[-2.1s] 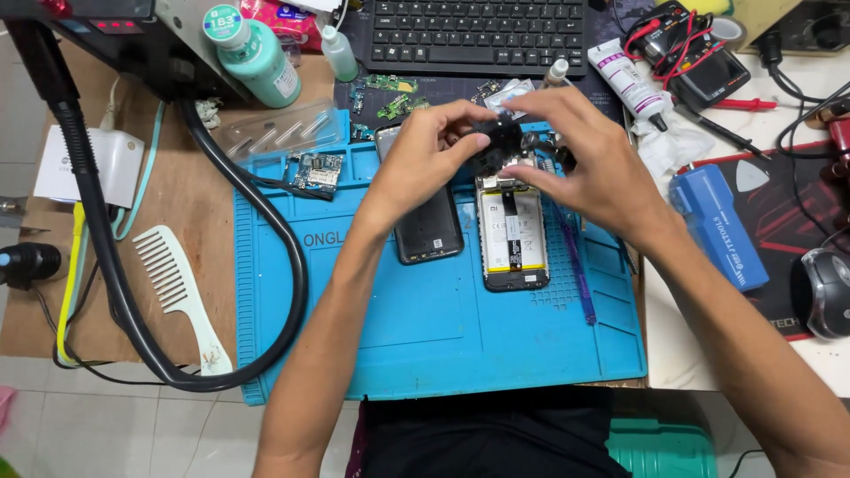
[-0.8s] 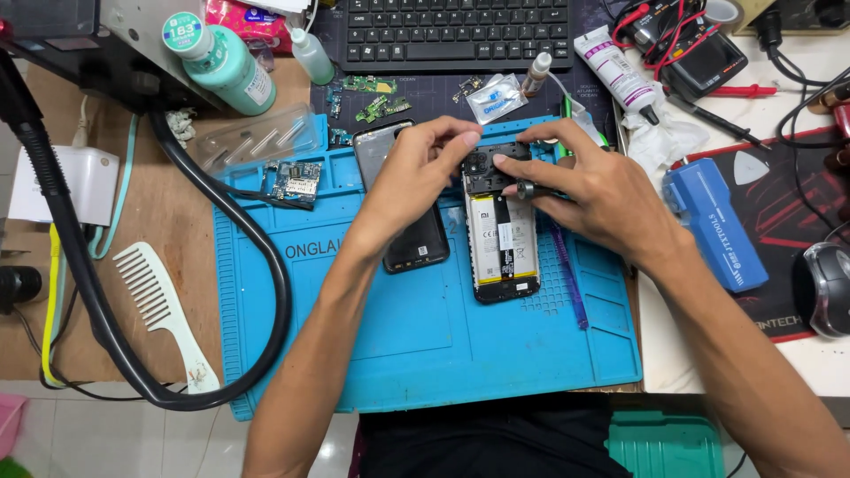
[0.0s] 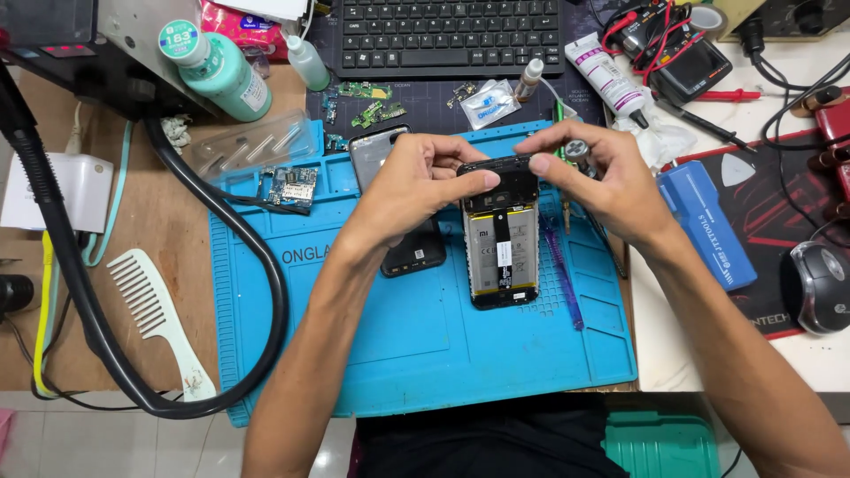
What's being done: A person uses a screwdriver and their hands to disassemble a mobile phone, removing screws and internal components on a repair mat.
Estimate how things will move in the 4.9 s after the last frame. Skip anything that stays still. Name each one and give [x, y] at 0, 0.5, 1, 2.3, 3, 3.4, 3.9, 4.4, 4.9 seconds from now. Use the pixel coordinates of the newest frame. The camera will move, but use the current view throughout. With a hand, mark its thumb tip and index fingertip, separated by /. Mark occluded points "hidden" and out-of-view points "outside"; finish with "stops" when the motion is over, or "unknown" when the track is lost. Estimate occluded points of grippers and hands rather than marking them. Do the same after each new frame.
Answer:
opened phone with exposed battery: [501, 232] [511, 226] [504, 217] [525, 203] [502, 225] [511, 228] [510, 231] [506, 233] [487, 231]
black plastic motherboard cover: [499, 183] [506, 165] [503, 156] [524, 182] [505, 159] [516, 167] [516, 168] [513, 167] [502, 162]
black screwdriver with silver cap: [575, 162] [580, 151] [568, 158] [602, 200] [586, 166] [578, 164] [570, 167] [568, 165] [561, 166]
left hand: [494, 187]/[495, 174] [500, 162]/[503, 152] [512, 157]/[508, 148] [536, 187]/[544, 174] [516, 142]/[506, 153] [527, 152]/[520, 159] [529, 155]/[523, 159] [525, 155]/[520, 162] [510, 151]/[505, 164]
right hand: [531, 165]/[519, 147] [534, 156]/[536, 167] [524, 169]/[529, 164] [557, 174]/[564, 164] [542, 161]/[545, 191] [533, 164]/[540, 198] [536, 175]/[545, 205] [534, 170]/[547, 202] [530, 170]/[532, 197]

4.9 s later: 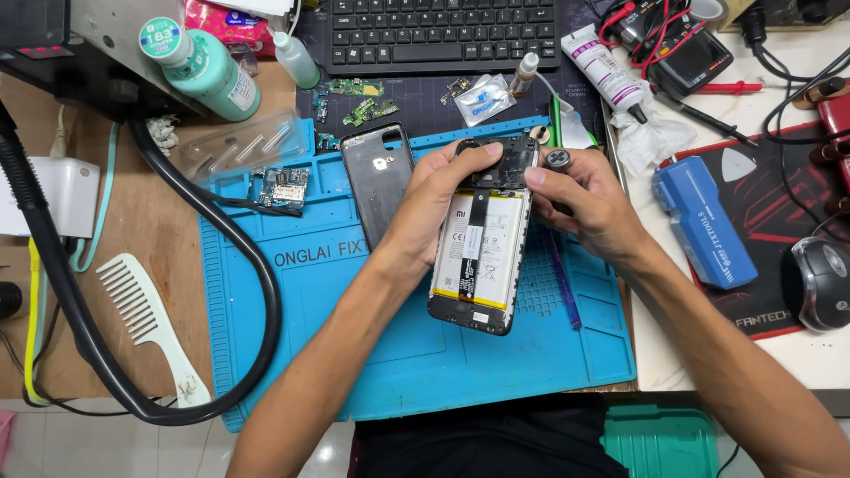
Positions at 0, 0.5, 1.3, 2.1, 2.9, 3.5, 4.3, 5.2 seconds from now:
opened phone with exposed battery: [482, 235] [483, 218] [491, 226] [490, 221] [501, 215] [466, 206] [470, 215] [479, 227]
black plastic motherboard cover: [497, 163] [486, 155] [479, 160] [489, 162] [499, 157] [468, 145] [471, 155] [481, 172]
black screwdriver with silver cap: [558, 166] [569, 182] [525, 223] [527, 220] [574, 162] [552, 161] [551, 162] [460, 221]
left hand: [505, 153]/[500, 166] [497, 142]/[485, 159] [488, 142]/[470, 170] [500, 150]/[483, 167] [509, 152]/[497, 153] [482, 135]/[471, 138] [483, 142]/[472, 138] [405, 151]/[412, 148]
right hand: [526, 171]/[528, 198] [526, 165]/[533, 148] [517, 198]/[512, 184] [517, 205]/[529, 193] [532, 161]/[533, 162] [518, 157]/[524, 158] [545, 138]/[522, 142] [464, 228]/[467, 208]

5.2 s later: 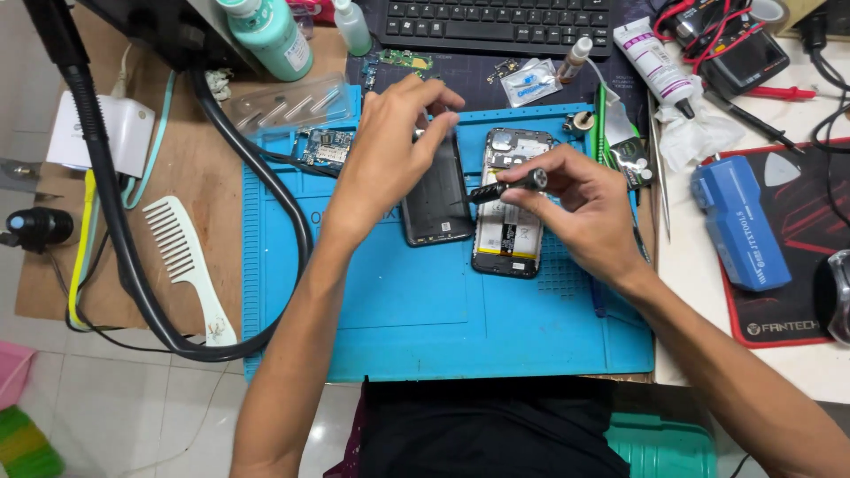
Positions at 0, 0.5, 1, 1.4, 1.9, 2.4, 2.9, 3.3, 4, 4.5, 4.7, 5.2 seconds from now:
black screwdriver with silver cap: [502, 189] [484, 203] [525, 166] [566, 136] [599, 119] [615, 110] [613, 117] [636, 98] [584, 116] stops
left hand: [455, 115]/[461, 114] [428, 205]/[438, 198] [465, 199]/[465, 191] [499, 162]/[501, 154] [532, 137]/[533, 132] [537, 126]/[539, 121] [534, 127]/[538, 123] [560, 140]/[555, 87] [538, 142]/[527, 138] stops
right hand: [504, 196]/[510, 176] [495, 206]/[493, 185] [536, 169]/[544, 147] [585, 133]/[597, 115] [622, 113]/[639, 103] [633, 105]/[648, 95] [633, 108]/[647, 102] [650, 89]/[700, 51] [601, 107]/[614, 89] [599, 98]/[624, 88] [596, 96]/[622, 79] [597, 96]/[621, 87]

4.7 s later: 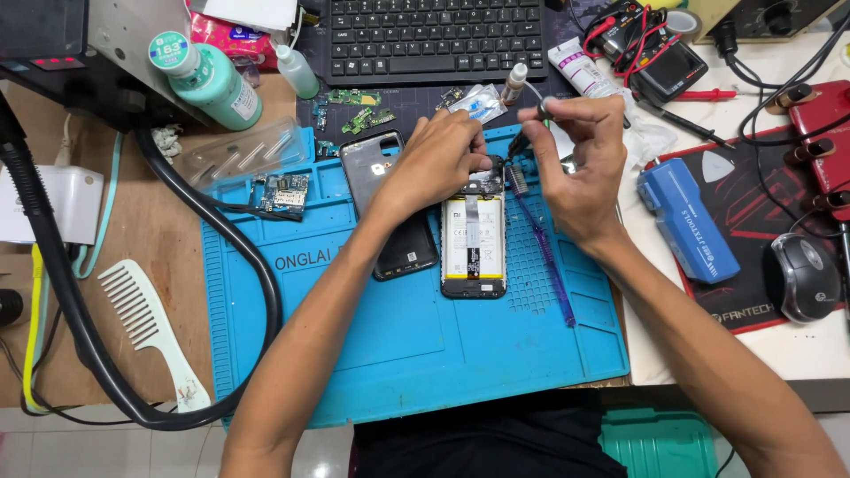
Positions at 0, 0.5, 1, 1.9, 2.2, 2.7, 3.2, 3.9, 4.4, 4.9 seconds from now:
black screwdriver with silver cap: [525, 137] [523, 137] [528, 134] [486, 187] [467, 213] [471, 203] [531, 154] [556, 139] [556, 138] [550, 132]
left hand: [489, 166]/[475, 163] [489, 165]/[476, 162] [489, 166]/[476, 162] [435, 173]/[436, 163] [388, 225]/[388, 225] [382, 236]/[390, 236] [426, 193]/[422, 211] [490, 163]/[486, 162] [487, 160]/[482, 160] [483, 153]/[477, 155]
right hand: [530, 123]/[550, 107] [531, 123]/[550, 113] [539, 121]/[553, 108] [472, 206]/[471, 169] [448, 236]/[445, 206] [453, 225]/[452, 197] [504, 170]/[520, 140] [529, 148]/[553, 122] [531, 149]/[549, 124] [537, 137]/[553, 119]

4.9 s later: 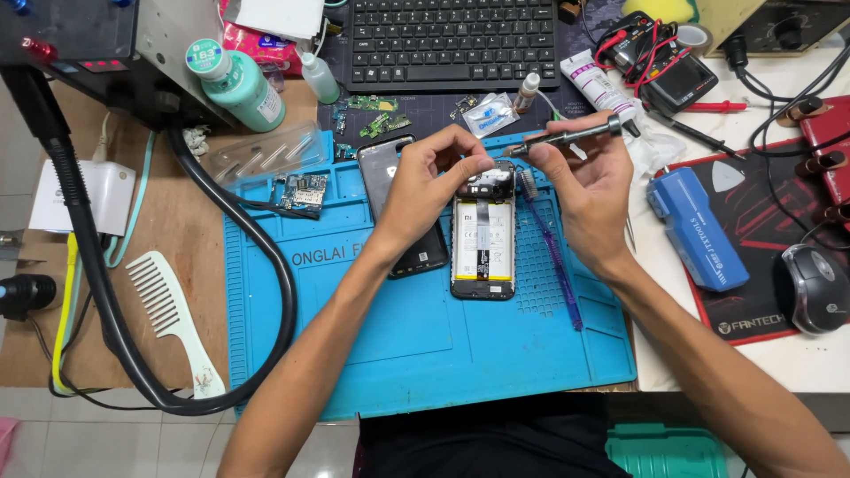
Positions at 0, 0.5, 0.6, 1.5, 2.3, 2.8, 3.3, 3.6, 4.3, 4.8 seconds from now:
black screwdriver with silver cap: [560, 138] [472, 152] [464, 155] [467, 148] [470, 151] [477, 153] [471, 153] [465, 141] [460, 183] [467, 177]
left hand: [495, 156]/[489, 158] [445, 151]/[450, 128] [450, 159]/[457, 137] [463, 165]/[461, 151] [458, 164]/[457, 156] [461, 164]/[456, 159] [458, 164]/[455, 157] [454, 156]/[451, 154] [419, 152]/[422, 160] [406, 255]/[399, 246]
right hand: [547, 143]/[563, 126] [471, 167]/[490, 116] [466, 169]/[476, 125] [469, 149]/[472, 133] [472, 142]/[479, 124] [476, 150]/[492, 132] [474, 145]/[481, 129] [468, 164]/[480, 102] [449, 213]/[441, 180] [455, 199]/[455, 170]

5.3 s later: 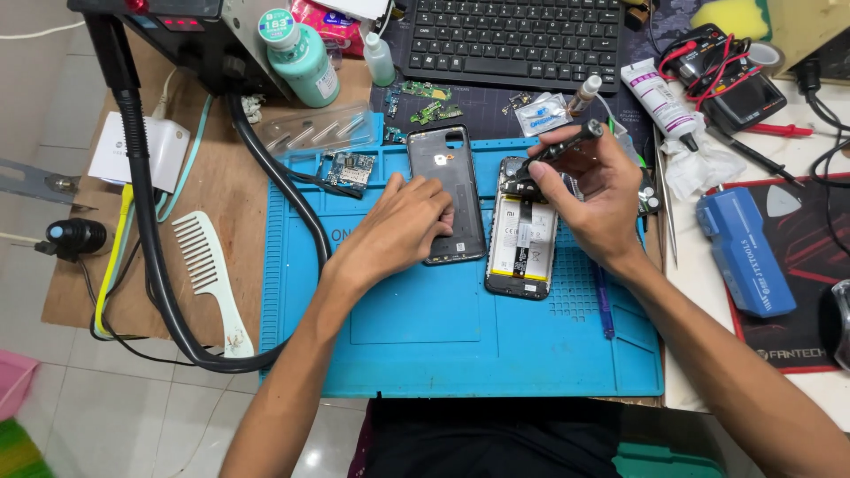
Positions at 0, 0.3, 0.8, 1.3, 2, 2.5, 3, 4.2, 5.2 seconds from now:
black screwdriver with silver cap: [558, 149] [603, 125] [615, 118] [609, 120] [597, 117] [574, 126] [582, 133] [561, 153] [565, 154]
left hand: [449, 232]/[437, 234] [497, 192]/[494, 191] [546, 138]/[542, 130] [542, 138]/[536, 130] [537, 123]/[531, 116] [535, 155]/[544, 148] [531, 155]/[541, 149] [537, 163]/[539, 161] [539, 165]/[540, 162]
right hand: [533, 165]/[544, 136] [579, 132]/[596, 108] [598, 122]/[616, 100] [590, 124]/[605, 100] [576, 131]/[586, 94] [561, 146]/[592, 102] [581, 132]/[613, 107] [555, 154]/[570, 147] [563, 152]/[577, 148]

